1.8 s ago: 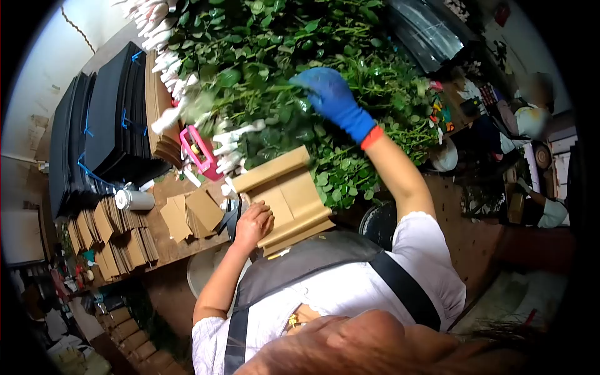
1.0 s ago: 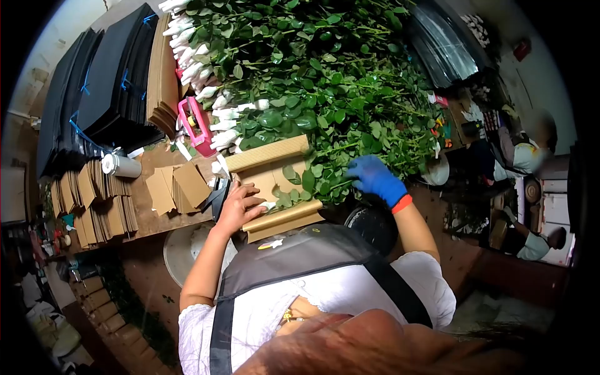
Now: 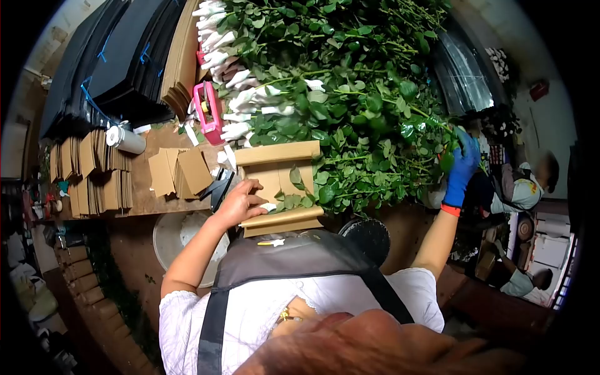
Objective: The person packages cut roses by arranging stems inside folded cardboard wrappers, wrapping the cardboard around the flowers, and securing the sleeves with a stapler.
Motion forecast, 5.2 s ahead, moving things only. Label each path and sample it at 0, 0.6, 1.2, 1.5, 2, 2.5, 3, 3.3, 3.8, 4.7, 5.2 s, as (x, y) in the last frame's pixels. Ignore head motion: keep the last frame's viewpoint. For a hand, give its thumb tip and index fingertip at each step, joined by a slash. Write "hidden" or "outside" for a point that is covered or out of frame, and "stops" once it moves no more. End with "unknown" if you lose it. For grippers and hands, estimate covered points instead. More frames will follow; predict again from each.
long-stemmed rose: (389, 111) (349, 180) (340, 186) (340, 186) (340, 186) (340, 186) hidden hidden hidden hidden hidden
long-stemmed rose: hidden hidden (332, 84) (347, 72) (339, 84) (338, 120) hidden hidden hidden hidden hidden
long-stemmed rose: hidden hidden hidden hidden hidden hidden (327, 70) (313, 42) hidden hidden hidden
long-stemmed rose: hidden hidden hidden hidden hidden hidden hidden (304, 75) (295, 85) hidden hidden
long-stemmed rose: hidden hidden hidden hidden hidden hidden hidden hidden hidden (300, 82) (292, 64)
left hand: (263, 213)/(263, 202) (264, 214)/(262, 179) (264, 212)/(269, 193) stops
right hand: (452, 144)/(451, 131) (422, 181)/(418, 171) (348, 102)/(348, 92) (357, 85)/(355, 69) (367, 97)/(365, 81) (349, 130)/(342, 104) (356, 68)/(342, 55) (319, 67)/(320, 65) (329, 97)/(336, 86) (309, 85)/(314, 70) (313, 53)/(306, 47)

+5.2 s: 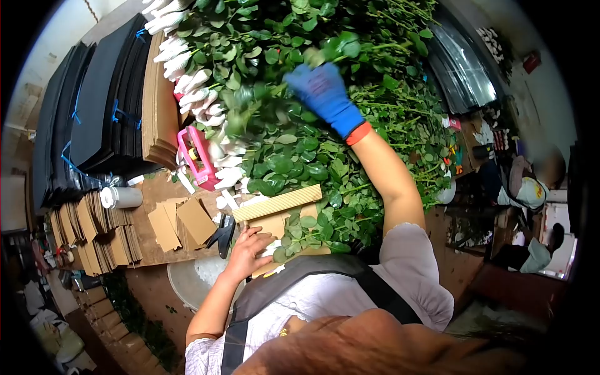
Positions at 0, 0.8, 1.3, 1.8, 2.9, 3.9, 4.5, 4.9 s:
long-stemmed rose: hidden hidden hidden (306, 97) (342, 216) (339, 223) hidden hidden
long-stemmed rose: hidden hidden hidden hidden hidden (340, 175) (340, 209) (326, 216)
left hand: (270, 258)/(273, 239) (271, 258)/(275, 240) (270, 258)/(274, 239) (270, 259)/(273, 240) (275, 247)/(273, 232) (270, 237)/(268, 232) (272, 235)/(257, 214) (270, 237)/(259, 220)
right hand: (298, 81)/(290, 76) (323, 127)/(325, 117) (317, 75)/(311, 61) (310, 113)/(310, 107) (341, 210)/(337, 202) (402, 172)/(395, 164) (380, 177)/(372, 162) (386, 155)/(378, 142)

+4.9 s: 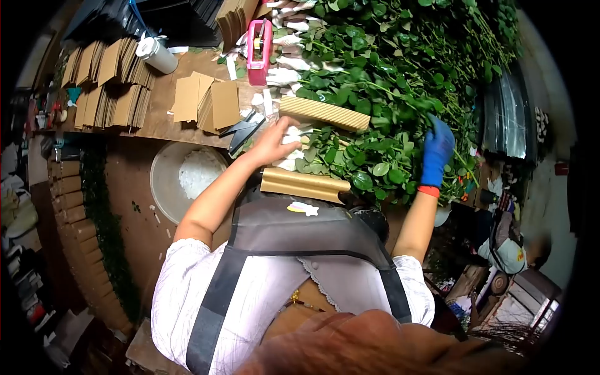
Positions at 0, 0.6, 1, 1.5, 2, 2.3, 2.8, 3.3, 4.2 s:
long-stemmed rose: (394, 101) (356, 143) (368, 155) (364, 147) (357, 143) stops
white mesh bud sleeve: hidden (294, 124) (300, 125) (284, 125) (280, 124) (235, 126) (239, 153) (263, 158) (213, 187)
white mesh bud sleeve: hidden hidden hidden (284, 163) (284, 163) (284, 163) (284, 163) (284, 163) (236, 164)
left hand: (299, 145)/(296, 124) (295, 135)/(294, 124) (295, 135)/(295, 120) (271, 127)/(274, 129) (283, 127)/(278, 130) (247, 120)/(244, 129) (245, 136)/(239, 143) (277, 146)/(272, 153) (231, 163)/(224, 170)
right hand: (430, 130)/(430, 115) (403, 163)/(403, 145) (325, 133)/(326, 132) (319, 131)/(325, 134) (321, 139)/(323, 131) (315, 141)/(324, 135) (314, 145)/(324, 130) (313, 158)/(317, 154) (305, 166)/(311, 166)

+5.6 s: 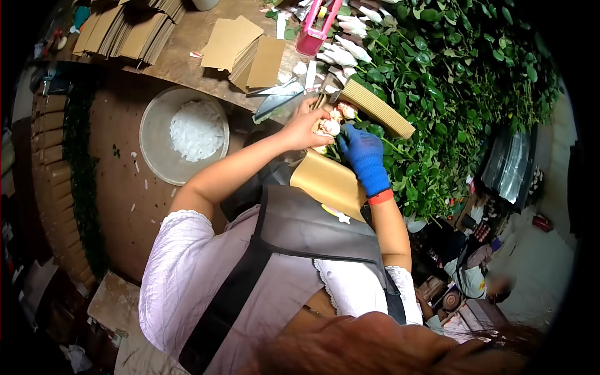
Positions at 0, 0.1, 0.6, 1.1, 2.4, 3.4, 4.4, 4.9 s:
corrugated cardboard wrapper: (345, 155) (345, 155) (345, 155) (345, 155) (355, 143) (354, 139) (357, 141) (359, 142)
left hand: (330, 141)/(325, 118) (333, 136)/(326, 119) (333, 134)/(325, 122) (337, 126)/(334, 106) (335, 118)/(328, 104) (341, 146)/(355, 126) (348, 148)/(355, 136) (317, 117)/(329, 110)
right hand: (339, 138)/(343, 130) (339, 139)/(344, 129) (346, 122)/(351, 116) (344, 129)/(348, 124) (396, 208)/(382, 198) (337, 135)/(343, 129) (360, 138)/(356, 130) (352, 132)/(356, 141)

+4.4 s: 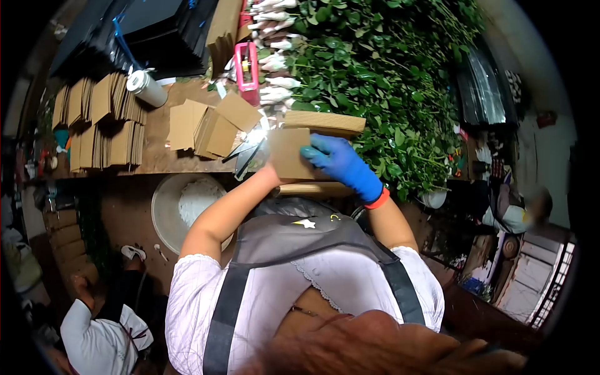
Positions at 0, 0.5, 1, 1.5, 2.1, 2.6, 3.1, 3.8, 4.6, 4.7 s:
long-stemmed rose: hidden hidden (363, 91) (364, 69) (376, 176) (378, 173) hidden hidden hidden hidden
long-stemmed rose: hidden hidden hidden hidden hidden (348, 72) (368, 170) stops
long-stemmed rose: hidden hidden hidden hidden hidden hidden hidden (369, 75) (364, 39) (363, 42)
small cardboard square: (291, 154) (302, 159) (305, 157) (304, 154) (306, 151) stops
left hand: (313, 165)/(315, 152) (276, 154)/(280, 144) (305, 169)/(305, 162) (303, 170)/(304, 162) (304, 184)/(307, 162) (306, 182)/(305, 171) (305, 183)/(311, 156) stops
right hand: (303, 152)/(301, 148) (312, 150)/(322, 156) (370, 93)/(369, 89) (379, 89)/(378, 81) (386, 183)/(385, 178) (372, 85)/(365, 72) (396, 180)/(394, 177) (394, 77)/(391, 68) (392, 48)/(389, 37) (394, 51)/(394, 39)

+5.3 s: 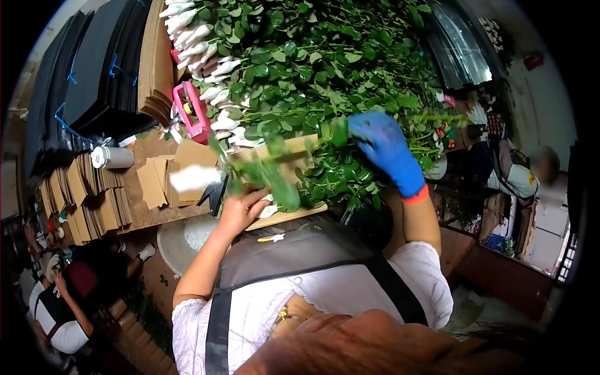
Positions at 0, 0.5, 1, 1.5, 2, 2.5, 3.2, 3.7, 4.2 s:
long-stemmed rose: (314, 145) (336, 175) (336, 177) hidden hidden hidden hidden hidden hidden
long-stemmed rose: hidden hidden (292, 106) (327, 160) (333, 171) hidden hidden hidden hidden
long-stemmed rose: hidden hidden hidden hidden hidden (283, 109) (320, 186) (321, 161) (324, 159)
white mesh bud sleeve: hidden hidden hidden hidden hidden (175, 104) (244, 198) (252, 169) (211, 183)
left hand: (266, 205)/(264, 195) (265, 203)/(261, 182) (261, 204)/(263, 181) (261, 189)/(258, 176) (265, 190)/(261, 173) (263, 189)/(254, 170) (262, 189)/(251, 166) (259, 180)/(246, 171) (226, 186)/(225, 191)
right hand: (357, 139)/(350, 129) (368, 169)/(361, 159) (308, 98)/(306, 92) (369, 150)/(360, 144) (360, 138)/(352, 128) (352, 117)/(340, 103) (294, 201)/(284, 179) (278, 168)/(284, 160) (276, 173)/(280, 163)

